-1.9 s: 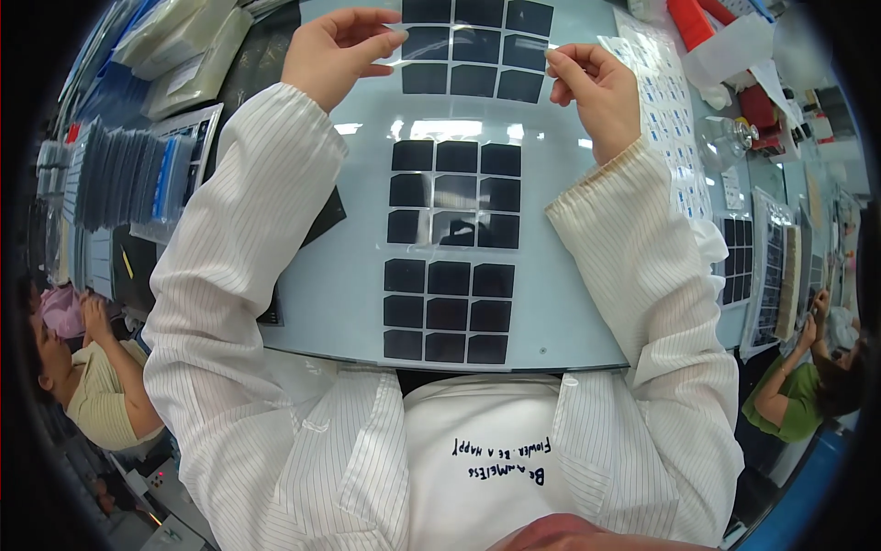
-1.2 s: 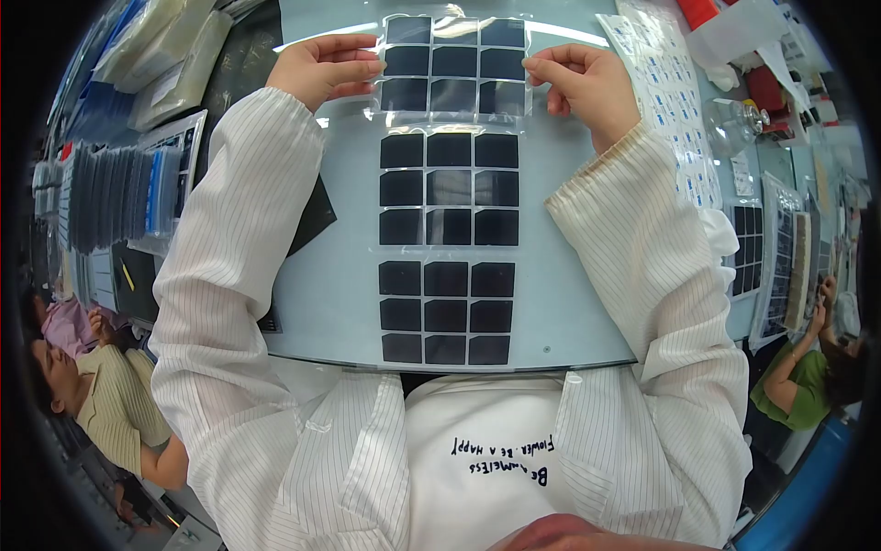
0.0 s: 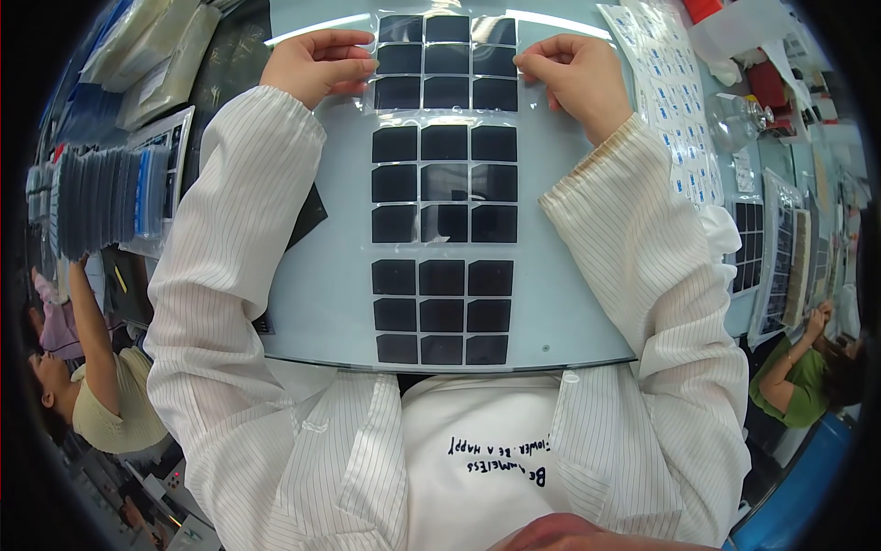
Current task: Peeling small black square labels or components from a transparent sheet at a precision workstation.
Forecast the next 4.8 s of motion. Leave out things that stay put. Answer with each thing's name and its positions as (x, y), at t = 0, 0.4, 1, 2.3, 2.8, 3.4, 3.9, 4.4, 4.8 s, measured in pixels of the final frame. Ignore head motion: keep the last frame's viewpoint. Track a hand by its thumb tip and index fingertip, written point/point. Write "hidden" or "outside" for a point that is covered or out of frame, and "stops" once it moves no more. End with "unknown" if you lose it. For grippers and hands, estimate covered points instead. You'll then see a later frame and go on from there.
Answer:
clear sheet of black squares: (446, 59) (445, 60) (442, 60) (440, 63) (441, 62) (428, 55) (443, 67) stops
clear sheet of black squares: (442, 315) (442, 315) (442, 315) (442, 315) (442, 315) (442, 315) (436, 306) (441, 338) (447, 331)
left hand: (369, 66)/(367, 40) (369, 67)/(367, 42) (364, 69)/(364, 44) (360, 70)/(360, 30) (399, 72)/(434, 44) (378, 83)/(392, 47) (305, 285)/(300, 238) (316, 257)/(299, 209) (373, 256)/(369, 223)
right hand: (517, 61)/(523, 62) (517, 62)/(523, 64) (513, 62)/(522, 61) (514, 61)/(522, 43) (481, 77)/(505, 38) (435, 340)/(408, 250) (452, 329)/(435, 290) (451, 348)/(446, 341) (475, 374)/(474, 375)

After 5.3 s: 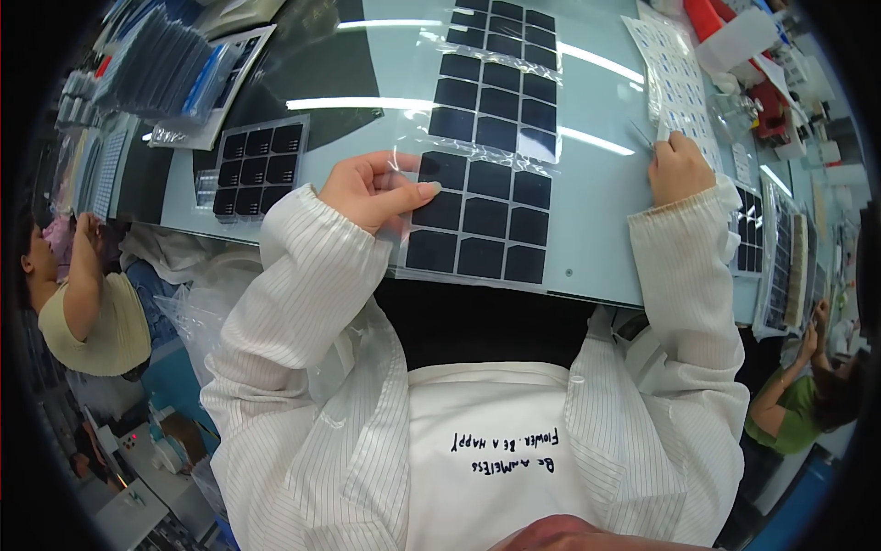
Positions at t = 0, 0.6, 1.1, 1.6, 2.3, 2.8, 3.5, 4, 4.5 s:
clear sheet of black squares: (485, 218) (493, 220) (488, 223) (492, 225) (492, 223) (494, 224) (490, 231) (539, 232) (673, 126)
white-handled craft knife: (651, 149) (446, 141) (430, 149) (440, 151) (492, 154) (529, 159) (652, 173) (647, 245) (667, 210)
left hand: (431, 191)/(416, 167) (442, 202)/(429, 178) (443, 203)/(434, 178) (444, 200)/(433, 176) (438, 196)/(427, 168) (434, 196)/(420, 168) (427, 202)/(423, 169) (459, 173)/(468, 133) (429, 164)/(442, 164)
right hand: (656, 156)/(660, 146) (454, 150)/(459, 139) (448, 155)/(452, 145) (466, 162)/(466, 148) (505, 163)/(510, 153) (542, 166)/(545, 155) (660, 184)/(660, 168) (605, 242)/(610, 258) (635, 204)/(640, 197)

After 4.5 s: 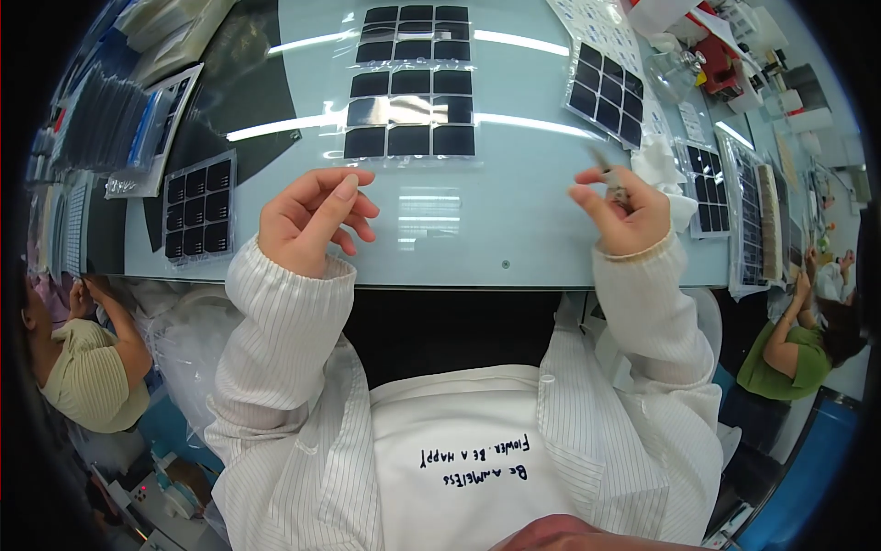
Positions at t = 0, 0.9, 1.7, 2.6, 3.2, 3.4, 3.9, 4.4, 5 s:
clear sheet of black squares: (414, 32) (414, 32) (408, 70) (387, 213) (388, 223) stops
clear sheet of black squares: (410, 110) (410, 110) (411, 175) (406, 335) (403, 342) (403, 341) (402, 343) (404, 338) (403, 351)
white-handled craft knife: (613, 183) (469, 178) (544, 115) (411, 192) (422, 190) (403, 215) (345, 275) (340, 274) (531, 276)
left hand: (348, 181)/(365, 177) (314, 122)/(362, 146) (364, 174)/(367, 179) (366, 341)/(369, 336) (366, 345)/(367, 343) (367, 342)/(367, 342) (372, 340)/(376, 327) (381, 343)/(382, 327) (372, 345)/(378, 330)
right hand: (575, 183)/(582, 175) (461, 157)/(469, 144) (518, 125)/(522, 112) (431, 186)/(421, 177) (441, 186)/(432, 179) (426, 212)/(412, 202) (376, 278)/(360, 267) (393, 285)/(356, 271) (554, 283)/(541, 272)

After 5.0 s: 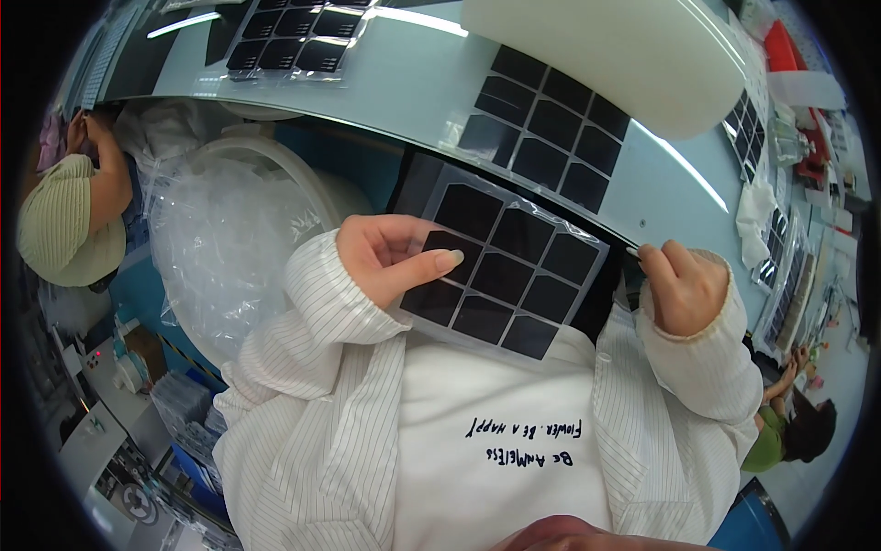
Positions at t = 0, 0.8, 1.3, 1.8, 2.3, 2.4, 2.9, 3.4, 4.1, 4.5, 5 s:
clear sheet of black squares: (553, 125) (553, 125) (540, 131) (536, 113) (545, 121) (544, 135) stops
clear sheet of black squares: (501, 278) (706, 223) (756, 137) stops
white-handled craft knife: (633, 251) hidden hidden (735, 169) (710, 16) hidden hidden hidden (693, 100) (702, 99) (702, 99)
large roll of clear film: (599, 50) (599, 50) (599, 50) outside outside outside hidden hidden hidden hidden hidden
left hand: (452, 259)/(456, 243) (518, 268)/(542, 181) (501, 184)/(531, 90) (487, 179)/(574, 40) (515, 229)/(558, 167) (516, 243)/(558, 177) (514, 236)/(561, 185) (526, 263)/(561, 196) (307, 99)/(302, 50) (298, 102)/(297, 56) (297, 92)/(303, 64)
right hand: (650, 267)/(647, 251) (758, 257)/(747, 263) (796, 180)/(789, 211) (703, 170)/(712, 143) outside outside outside unknown

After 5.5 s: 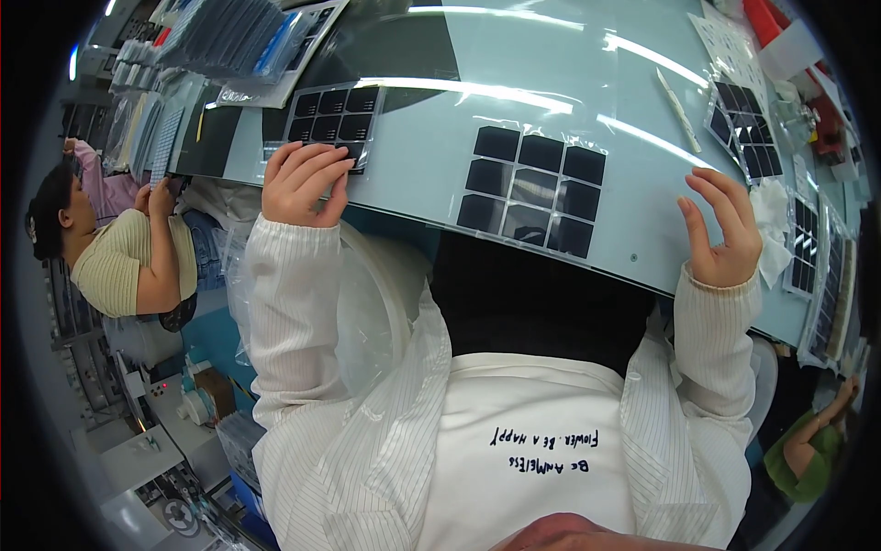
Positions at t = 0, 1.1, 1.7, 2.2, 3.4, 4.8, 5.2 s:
sheet of black squares with white print: (329, 128) (328, 129) (372, 82) (657, 248) (689, 234) stops
left hand: (339, 172)/(349, 161) (344, 177)/(349, 161) (383, 187)/(387, 169) (633, 332)/(649, 316) (619, 268)/(618, 216) (622, 270)/(627, 210) (620, 268)/(625, 215)
right hand: (689, 200)/(694, 178) (685, 202)/(689, 180) (665, 232)/(662, 210) (689, 296)/(686, 296) (670, 201)/(662, 168) (713, 252)/(719, 239) (756, 238)/(757, 241)

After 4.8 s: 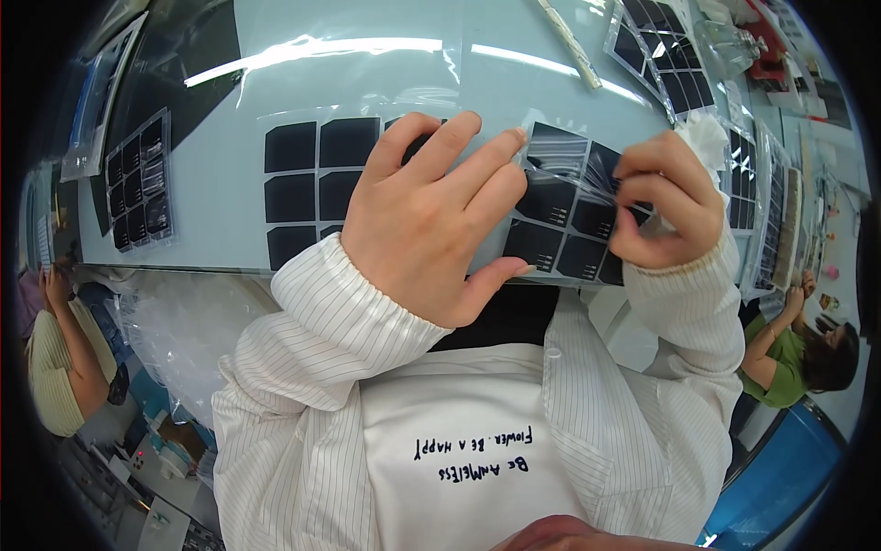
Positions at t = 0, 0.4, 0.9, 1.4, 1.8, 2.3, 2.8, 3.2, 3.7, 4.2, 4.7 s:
sheet of black squares with white print: (589, 214) (592, 213) (580, 207) (580, 208) (592, 213) (588, 209) (589, 207) (588, 206) (590, 209) (583, 191) (583, 191)
left hand: (505, 256)/(498, 184) (502, 254)/(497, 191) (503, 249)/(486, 198) (506, 251)/(486, 203) (507, 252)/(490, 201) (508, 252)/(484, 199) (468, 224)/(526, 157) (469, 225)/(526, 157) (467, 228)/(534, 157) (469, 191)/(524, 123) (466, 194)/(518, 127)
right hand: (630, 211)/(638, 199) (695, 212)/(693, 207) (566, 189)/(544, 152) (571, 213)/(560, 179) (620, 280)/(629, 265) (618, 235)/(644, 244) (555, 235)/(548, 209) (553, 263)/(544, 234) (619, 375)/(639, 338) (660, 236)/(663, 239) (579, 222)/(575, 190)

